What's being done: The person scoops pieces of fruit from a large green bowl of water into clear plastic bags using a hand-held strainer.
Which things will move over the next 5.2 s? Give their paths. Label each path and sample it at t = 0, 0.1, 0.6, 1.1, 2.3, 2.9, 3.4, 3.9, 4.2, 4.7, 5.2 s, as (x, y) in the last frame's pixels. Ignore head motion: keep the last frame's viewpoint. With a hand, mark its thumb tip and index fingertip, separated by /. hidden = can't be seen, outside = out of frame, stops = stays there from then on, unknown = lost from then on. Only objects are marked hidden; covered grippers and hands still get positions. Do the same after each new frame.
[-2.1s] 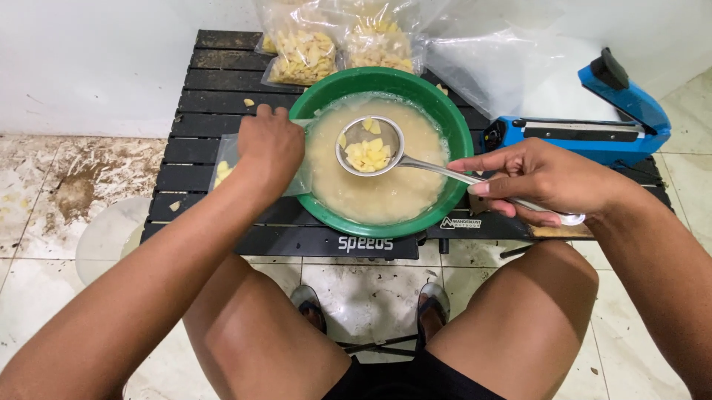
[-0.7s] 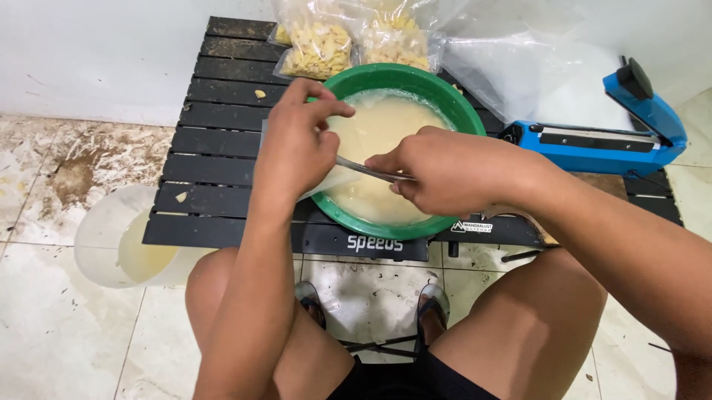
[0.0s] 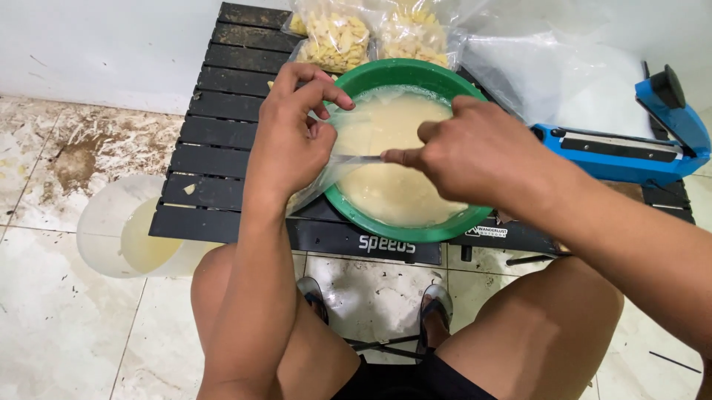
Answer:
metal hand strainer: (354, 159) (356, 153) (357, 151) (358, 140) (470, 106) (427, 109) (432, 172) (423, 168) (429, 157) stops
partly filled clear plastic bag: (315, 180) (315, 181) (329, 170) (318, 177) (330, 161) (330, 169) (329, 163) (300, 161) stops
left hand: (319, 128)/(348, 113) (320, 128)/(347, 113) (326, 131)/(350, 117) (318, 132)/(346, 113) (321, 153)/(337, 144) (326, 155)/(340, 123) (338, 144)/(338, 104) (276, 114)/(272, 64) (216, 108)/(207, 75) (218, 113)/(213, 91) (226, 119)/(225, 98)
right hand: (429, 164)/(394, 154) (427, 148)/(396, 144) (442, 151)/(403, 149) (454, 150)/(404, 143) (592, 158)/(560, 139) (494, 144)/(472, 133) (506, 182)/(499, 177) (484, 188)/(478, 184) (486, 188)/(481, 179) (480, 196)/(470, 183) (476, 197)/(478, 156)

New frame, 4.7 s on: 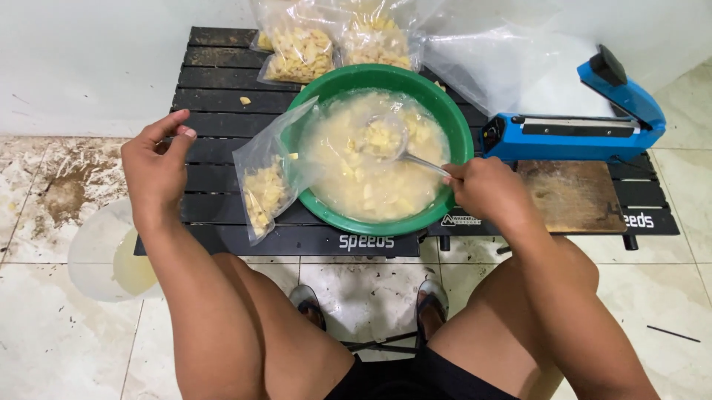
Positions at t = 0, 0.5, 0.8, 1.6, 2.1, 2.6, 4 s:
metal hand strainer: (404, 154) (403, 158) (412, 161) (389, 169) (390, 162) (401, 153) (391, 169)
left hand: (191, 134)/(183, 113) (200, 139)/(196, 119) (199, 140)/(194, 119) (214, 138)/(212, 119) (222, 145)/(219, 128) (238, 142)/(237, 125) (230, 136)/(233, 121)
right hand: (454, 185)/(444, 173) (450, 185)/(448, 147) (481, 187)/(488, 179) (441, 196)/(436, 188) (444, 191)/(456, 184) (449, 192)/(461, 185) (451, 205)/(448, 196)

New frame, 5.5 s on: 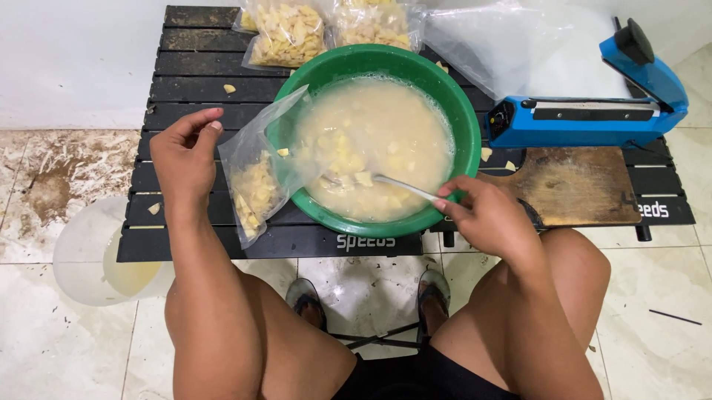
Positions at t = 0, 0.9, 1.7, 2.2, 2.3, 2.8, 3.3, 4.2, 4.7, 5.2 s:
metal hand strainer: (376, 178) (392, 153) (401, 155) (387, 155) (393, 153) (392, 150) stops
right hand: (443, 208)/(440, 198) (450, 196)/(448, 187) (456, 199)/(459, 180) (445, 202)/(443, 177) (453, 198)/(454, 174) (450, 194)/(453, 174) (445, 196)/(448, 181) (449, 199)/(447, 186) stops

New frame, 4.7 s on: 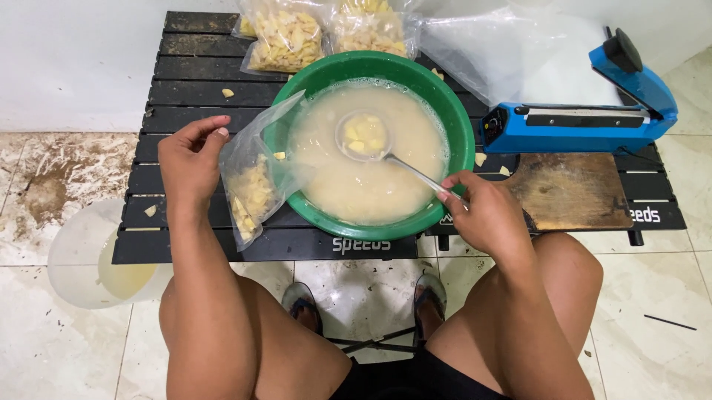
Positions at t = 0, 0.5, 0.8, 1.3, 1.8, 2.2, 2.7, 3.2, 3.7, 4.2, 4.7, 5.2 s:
metal hand strainer: (388, 154) (386, 155) (386, 160) (371, 160) (379, 151) (379, 157) (384, 150) (380, 155) (390, 157) (386, 162) (370, 164) (369, 162)
right hand: (447, 201)/(446, 191) (445, 202)/(445, 192) (449, 215)/(439, 192) (416, 220)/(390, 201) (404, 214)/(391, 192) (413, 218)/(401, 193) (419, 219)/(410, 192) (414, 221)/(405, 196) (431, 213)/(420, 186) (435, 218)/(422, 192) (430, 217)/(408, 195) (426, 220)/(407, 194)

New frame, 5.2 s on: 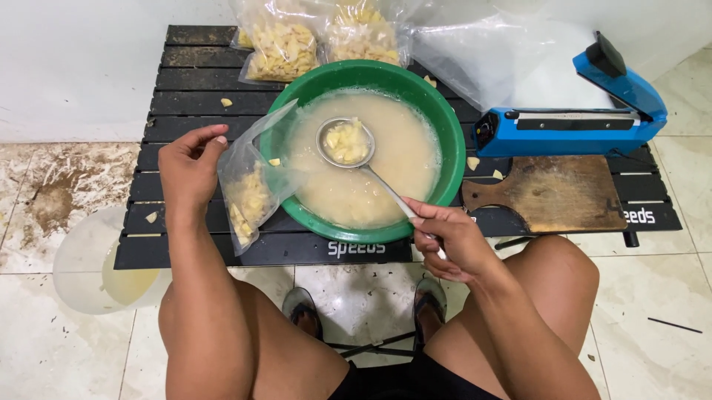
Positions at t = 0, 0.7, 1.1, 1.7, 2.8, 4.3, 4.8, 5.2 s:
metal hand strainer: (365, 166) (373, 161) (385, 157) (381, 158) (386, 151) (376, 141) (380, 132) (382, 141)
right hand: (421, 222)/(403, 196) (426, 217)/(410, 193) (429, 218)/(419, 194) (433, 212)/(418, 189) (430, 216)/(418, 188) (418, 209)/(409, 182) (421, 213)/(415, 181) (423, 215)/(416, 186)

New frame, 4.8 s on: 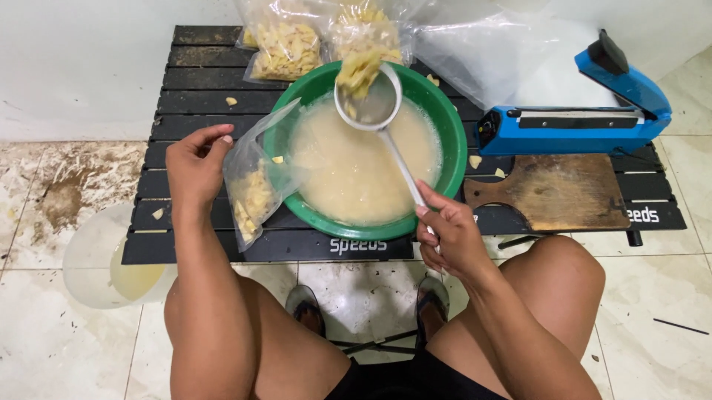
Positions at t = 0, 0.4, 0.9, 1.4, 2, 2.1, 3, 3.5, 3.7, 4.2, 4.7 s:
metal hand strainer: (380, 130) (382, 139) (378, 140) (382, 146) (385, 142) (385, 123) (381, 141) (379, 145) (383, 120) (381, 127) (384, 139)

